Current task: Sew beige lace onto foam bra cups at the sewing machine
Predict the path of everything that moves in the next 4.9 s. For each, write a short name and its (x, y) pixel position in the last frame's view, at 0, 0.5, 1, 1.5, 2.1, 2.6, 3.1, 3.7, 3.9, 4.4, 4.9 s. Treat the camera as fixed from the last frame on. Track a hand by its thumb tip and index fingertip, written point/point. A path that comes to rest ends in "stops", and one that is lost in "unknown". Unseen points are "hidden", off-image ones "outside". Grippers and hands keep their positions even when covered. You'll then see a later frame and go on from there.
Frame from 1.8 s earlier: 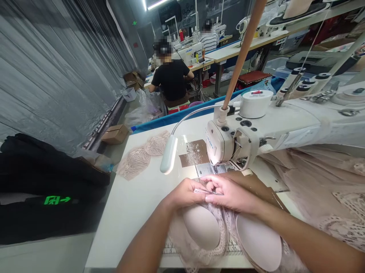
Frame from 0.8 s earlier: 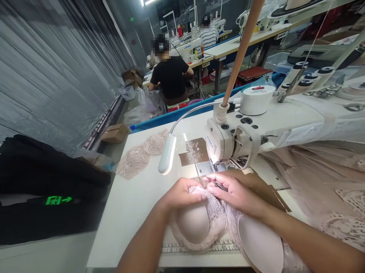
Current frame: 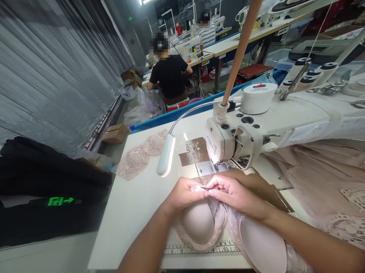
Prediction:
beige lace bra with two joined cups: (231, 226) (232, 226) (238, 216) (242, 212) (241, 210) (239, 209) (237, 209) (237, 207) stops
metal thread snips: (210, 189) (208, 183) (228, 185) (230, 186) (225, 188) stops
left hand: (210, 195)/(204, 197) (215, 196)/(206, 198) (196, 178)/(191, 183) (214, 186)/(213, 176) (213, 185)/(219, 173) (210, 183)/(216, 172) (218, 187)/(222, 176) (214, 184)/(222, 176) (213, 183)/(221, 175) (213, 180)/(220, 176) (214, 180)/(219, 178)
right hand: (208, 190)/(209, 192) (208, 189)/(208, 185) (225, 187)/(224, 187) (232, 185)/(226, 185) (237, 190)/(220, 178) (235, 189)/(222, 181) (237, 190)/(221, 179) stops

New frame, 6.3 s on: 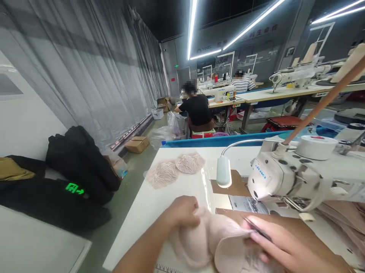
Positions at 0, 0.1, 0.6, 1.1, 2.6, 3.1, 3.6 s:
beige lace bra with two joined cups: (212, 241) (188, 220) (176, 166) (177, 170) stops
metal thread snips: hidden (218, 200) (214, 190) outside hidden hidden outside
foam bra cup with beige lace: hidden hidden hidden hidden hidden outside (217, 269)
left hand: (195, 219)/(195, 211) (179, 202)/(177, 203) (172, 175)/(170, 167) (193, 187)/(189, 175) unknown

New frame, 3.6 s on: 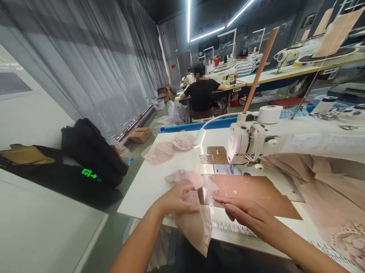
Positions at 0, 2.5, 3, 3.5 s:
metal thread snips: (224, 203) (289, 204) stops
foam bra cup with beige lace: (191, 199) (216, 241) (227, 239) (231, 219)
foam bra cup with beige lace: (197, 227) (155, 188) stops
left hand: (202, 211)/(204, 196) (235, 264)/(235, 249) (230, 252)/(230, 243) (211, 213)/(213, 213)

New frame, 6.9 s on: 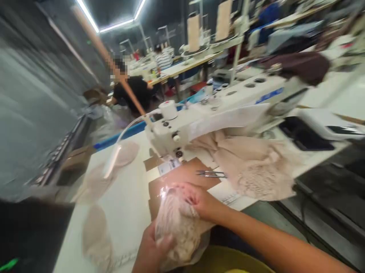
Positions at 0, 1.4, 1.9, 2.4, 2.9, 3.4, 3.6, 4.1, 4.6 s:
foam bra cup with beige lace: hidden (175, 250) (173, 242) (174, 244) (176, 243) (182, 240) (181, 240) (177, 238) (138, 183)

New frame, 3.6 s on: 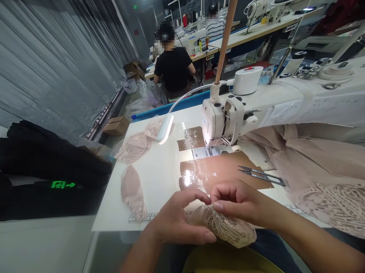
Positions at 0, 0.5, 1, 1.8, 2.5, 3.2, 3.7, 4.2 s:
foam bra cup with beige lace: (225, 226) (221, 222) (178, 156) (198, 165) (195, 158) (191, 159) (176, 182) (176, 182)
foam bra cup with beige lace: (133, 193) (133, 193) (133, 193) (133, 193) (133, 193) (133, 193) (134, 195) (160, 203)
left hand: (212, 237)/(210, 205) (214, 202)/(207, 205) (183, 158)/(183, 167) (212, 163)/(216, 158) (210, 159)/(215, 156) (203, 160)/(204, 150) (125, 185)/(123, 181) (148, 220)/(147, 226)
right hand: (213, 204)/(222, 211) (213, 196)/(219, 201) (233, 162)/(237, 170) (224, 163)/(213, 162) (226, 164)/(213, 160) (224, 162)/(211, 158) (220, 165)/(212, 164) (194, 207)/(184, 178)

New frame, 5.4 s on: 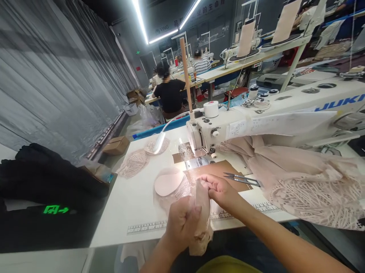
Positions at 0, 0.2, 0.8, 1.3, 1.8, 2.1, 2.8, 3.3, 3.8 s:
foam bra cup with beige lace: (171, 188) (171, 188) (148, 189) (138, 193) stops
foam bra cup with beige lace: (201, 216) (210, 214) (205, 216) (201, 219) (211, 224) (205, 225) (199, 212) (206, 207) (201, 226)
left hand: (197, 205)/(191, 220) (189, 193)/(181, 206) (151, 198)/(152, 189) (166, 212)/(174, 204) (184, 229)/(183, 187) (193, 237)/(202, 216) (172, 204)/(193, 198) (194, 246)/(194, 263) (198, 229)/(193, 226)
right hand: (203, 193)/(194, 185) (207, 192)/(203, 194) unknown

